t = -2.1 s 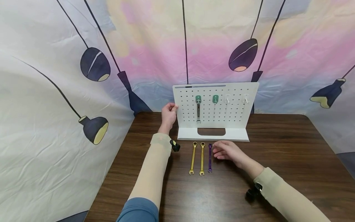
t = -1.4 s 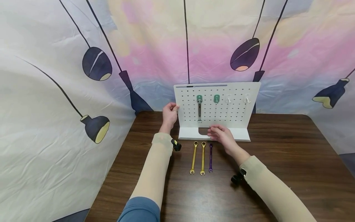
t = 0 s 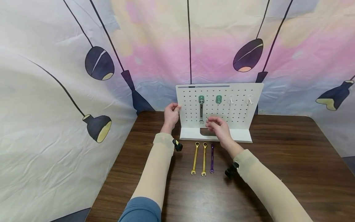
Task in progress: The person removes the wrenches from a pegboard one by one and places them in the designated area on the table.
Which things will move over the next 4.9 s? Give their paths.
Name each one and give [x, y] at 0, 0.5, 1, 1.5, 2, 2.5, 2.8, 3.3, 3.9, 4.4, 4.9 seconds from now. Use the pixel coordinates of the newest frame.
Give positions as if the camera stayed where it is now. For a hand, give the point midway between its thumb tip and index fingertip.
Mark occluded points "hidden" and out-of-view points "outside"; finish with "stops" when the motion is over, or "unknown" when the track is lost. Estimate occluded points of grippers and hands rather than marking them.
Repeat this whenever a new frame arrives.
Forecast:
silver wrench: [201, 111] [201, 111] [201, 111] [201, 111] [200, 111] [200, 114] [201, 115] [201, 118] stops
right hand: [205, 120] [204, 116] [202, 111] [200, 109] [198, 109] [197, 112] [197, 115] [197, 120] [198, 123] stops

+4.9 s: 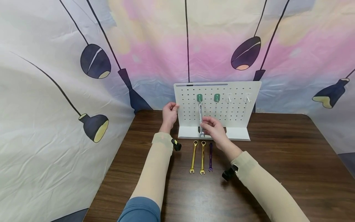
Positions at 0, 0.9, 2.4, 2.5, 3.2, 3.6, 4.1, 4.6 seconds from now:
silver wrench: [201, 119] [200, 119] [218, 146] [219, 147] [218, 152] [218, 154] [218, 156] [218, 157]
right hand: [197, 122] [196, 121] [214, 147] [214, 149] [214, 153] [214, 155] [214, 157] [214, 158]

